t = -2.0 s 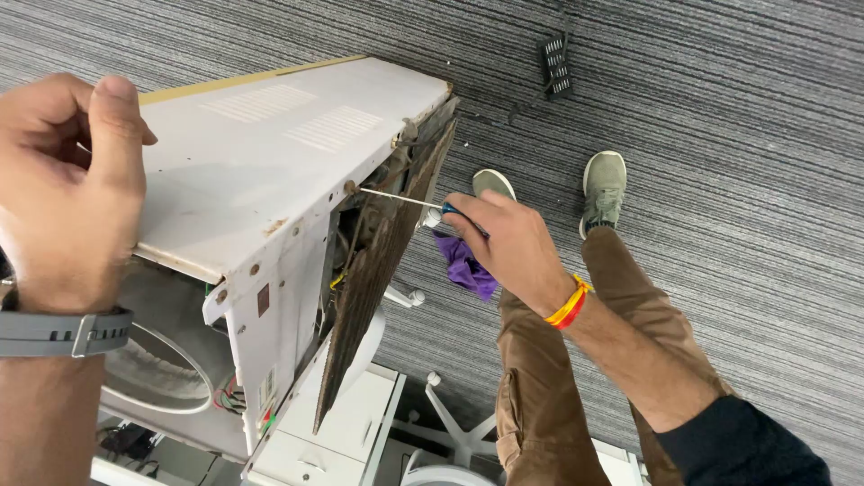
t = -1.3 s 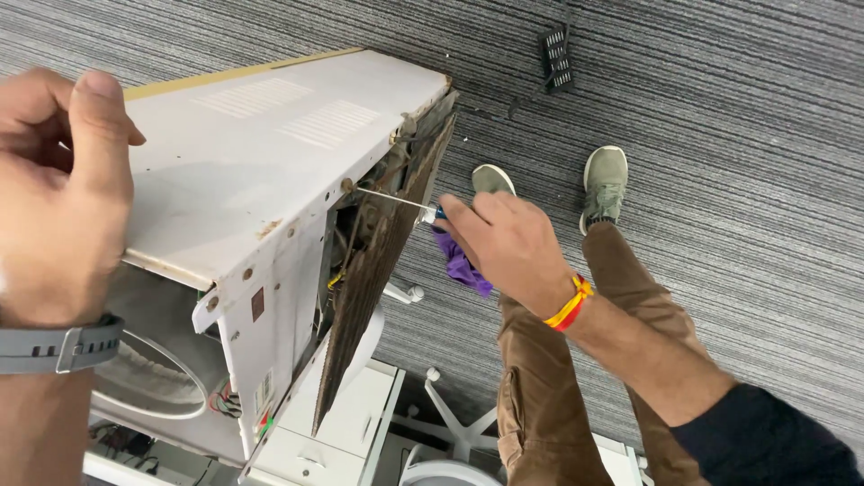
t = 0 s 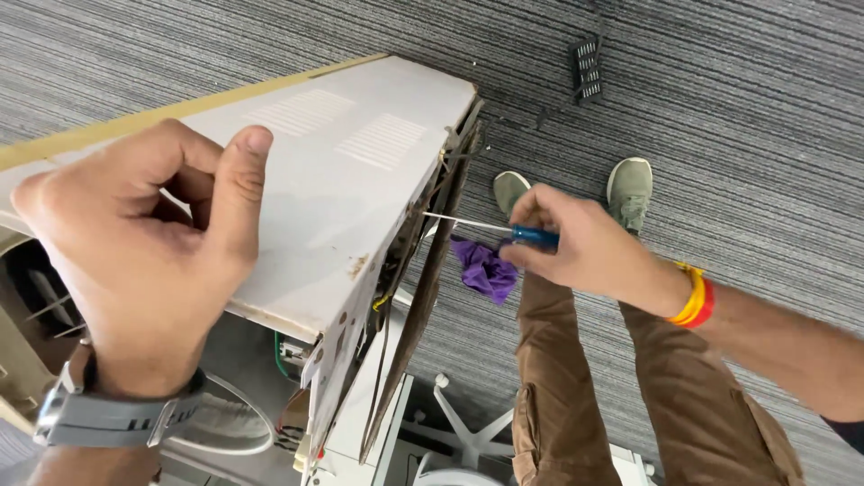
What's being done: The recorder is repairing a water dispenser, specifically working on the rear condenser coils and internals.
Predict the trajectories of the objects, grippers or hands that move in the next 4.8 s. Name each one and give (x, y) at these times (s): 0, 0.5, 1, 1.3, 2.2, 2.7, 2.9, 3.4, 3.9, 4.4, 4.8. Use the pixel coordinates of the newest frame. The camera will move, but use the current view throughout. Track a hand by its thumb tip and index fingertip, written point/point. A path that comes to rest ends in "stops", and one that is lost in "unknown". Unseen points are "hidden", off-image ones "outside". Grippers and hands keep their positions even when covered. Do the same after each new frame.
blue-handled screwdriver: (499, 229) (490, 243) (496, 213) (484, 234) (486, 242) (494, 214) (492, 219) (494, 218) (487, 225) (493, 208) (484, 244)
left hand: (259, 138)/(230, 196) (262, 138)/(236, 197) (246, 128)/(221, 189) (251, 123)/(226, 187) (262, 118)/(228, 189) (246, 119)/(219, 182) (234, 131)/(212, 202) (244, 114)/(221, 177) (217, 118)/(205, 180) (224, 115)/(205, 174) (251, 113)/(226, 177)
right hand: (503, 257)/(512, 225) (499, 240)/(504, 222) (503, 242)/(510, 213) (500, 246)/(509, 218) (503, 238)/(507, 222) (502, 246)/(507, 213) (498, 236)/(510, 209) (506, 242)/(511, 211) (498, 235)/(499, 229) (504, 220)/(509, 193) (508, 228)/(510, 260)

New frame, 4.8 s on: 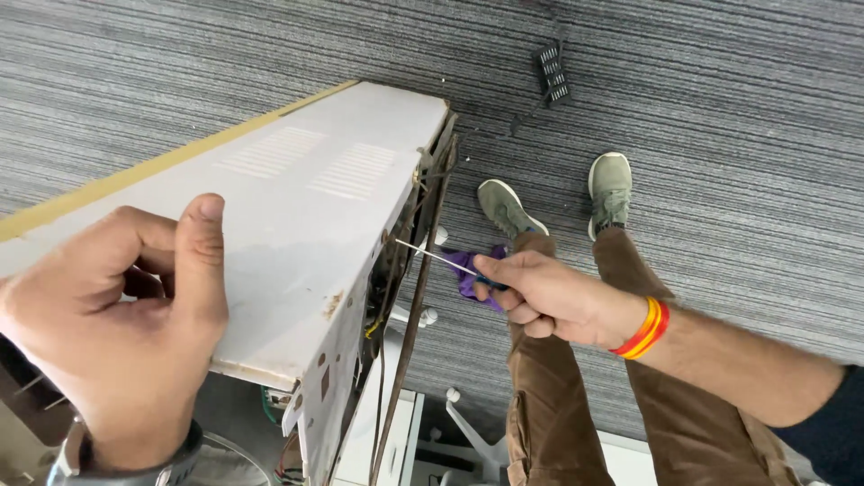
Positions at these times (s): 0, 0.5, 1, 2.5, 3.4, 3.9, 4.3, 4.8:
blue-handled screwdriver: (464, 270) (463, 241) (473, 243) (470, 232) (470, 225) (476, 245) (464, 219) (473, 245)
left hand: (211, 205)/(197, 265) (182, 208)/(178, 270) (203, 172)/(198, 235) (199, 190)/(187, 256) (195, 172)/(192, 243) (211, 169)/(199, 233) (180, 175)/(182, 246) (195, 166)/(196, 241)
right hand: (485, 252)/(491, 283) (476, 251)/(476, 226) (489, 254)/(485, 260) (475, 250)/(483, 221) (480, 234)/(487, 210) (488, 267)/(482, 265) (478, 230)/(478, 203) (484, 230)/(492, 265)

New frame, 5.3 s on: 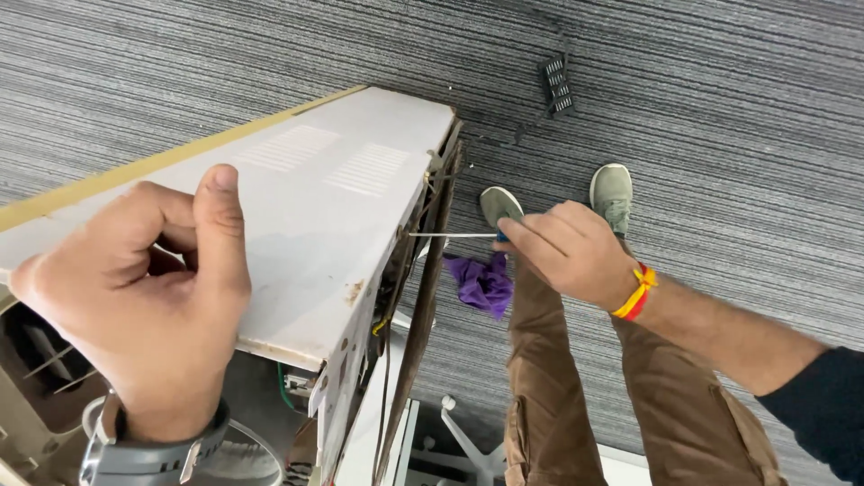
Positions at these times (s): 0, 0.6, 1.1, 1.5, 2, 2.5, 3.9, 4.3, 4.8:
blue-handled screwdriver: (483, 235) (486, 245) (478, 229) (484, 252) (482, 229) (485, 246) (479, 229) (481, 216) (487, 215)
left hand: (223, 176)/(219, 250) (223, 168)/(213, 231) (185, 190)/(192, 254) (232, 182)/(216, 247) (206, 166)/(201, 240) (231, 176)/(214, 246) (202, 146)/(193, 220) (184, 161)/(183, 225) (198, 141)/(191, 208)
right hand: (502, 246)/(502, 220) (498, 266)/(493, 255) (491, 238)/(498, 214) (506, 248)/(499, 274) (497, 237)/(496, 211) (506, 238)/(499, 272) (492, 248)/(496, 223) (493, 228)/(497, 203) (501, 230)/(502, 207)

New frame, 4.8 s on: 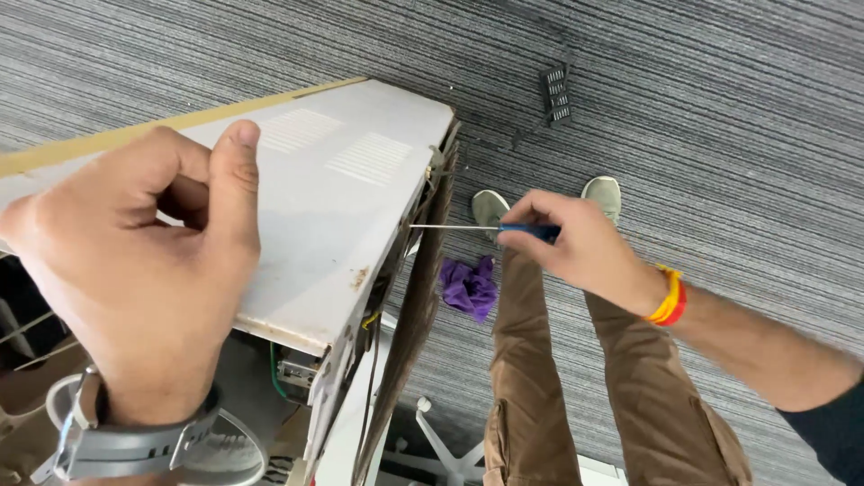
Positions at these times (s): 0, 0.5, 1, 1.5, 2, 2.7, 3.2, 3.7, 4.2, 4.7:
blue-handled screwdriver: (490, 228) (466, 248) (476, 229) (475, 249) (475, 235) (473, 244) (470, 223) (475, 238) (474, 210) (484, 233)
left hand: (245, 131)/(225, 197) (222, 132)/(206, 196) (223, 127)/(211, 198) (228, 132)/(214, 196) (231, 122)/(209, 193) (244, 116)/(220, 186) (181, 124)/(177, 190) (230, 123)/(218, 184) (194, 124)/(191, 196) (229, 92)/(204, 180)
right hand: (503, 244)/(505, 222) (490, 250)/(482, 276) (489, 247)/(494, 218) (491, 243)/(496, 228) (487, 254)/(490, 228) (493, 254)/(480, 262) (488, 231)/(490, 206) (498, 238)/(490, 262) (491, 214)/(489, 192) (498, 255)/(490, 241)

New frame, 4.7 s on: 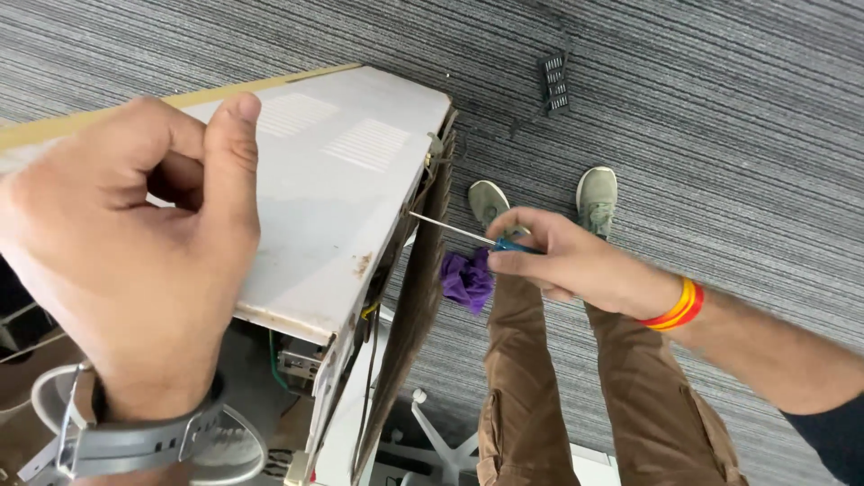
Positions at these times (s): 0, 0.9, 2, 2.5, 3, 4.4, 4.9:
blue-handled screwdriver: (483, 239) (474, 232) (478, 235) (476, 193) (479, 213) (481, 194) (532, 200)
left hand: (243, 112)/(216, 197) (230, 107)/(215, 182) (258, 88)/(230, 162) (204, 101)/(202, 146) (201, 87)/(191, 144) (160, 89)/(158, 143) unknown
right hand: (498, 261)/(489, 246) (489, 239)/(489, 253) (484, 260)/(494, 235) (485, 209)/(493, 189) (479, 236)/(490, 216) (487, 211)/(492, 201) (546, 202)/(542, 230)

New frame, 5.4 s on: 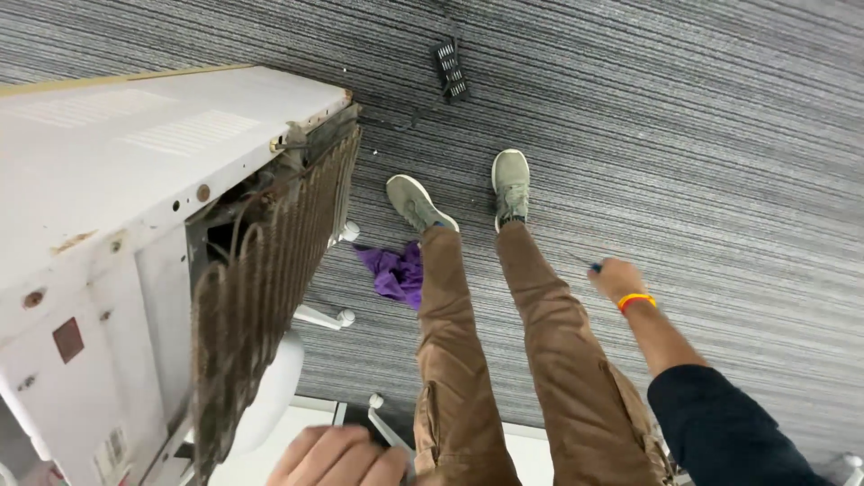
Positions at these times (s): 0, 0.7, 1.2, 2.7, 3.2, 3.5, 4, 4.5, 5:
blue-handled screwdriver: (591, 266) (556, 173) (390, 317) (93, 465) (100, 454) stops
small metal screw: hidden hidden hidden (131, 408) hidden hidden hidden hidden (134, 321)
left hand: (423, 442)/(406, 444) (464, 417)/(468, 419) (472, 436)/(481, 432) unknown
right hand: (586, 271)/(599, 273) (568, 175)/(580, 166) (424, 295)/(435, 278) (160, 410)/(151, 414) (407, 353)/(401, 347) (432, 277)/(431, 268) (419, 285)/(417, 273) (310, 331)/(309, 319) (157, 326)/(141, 327)

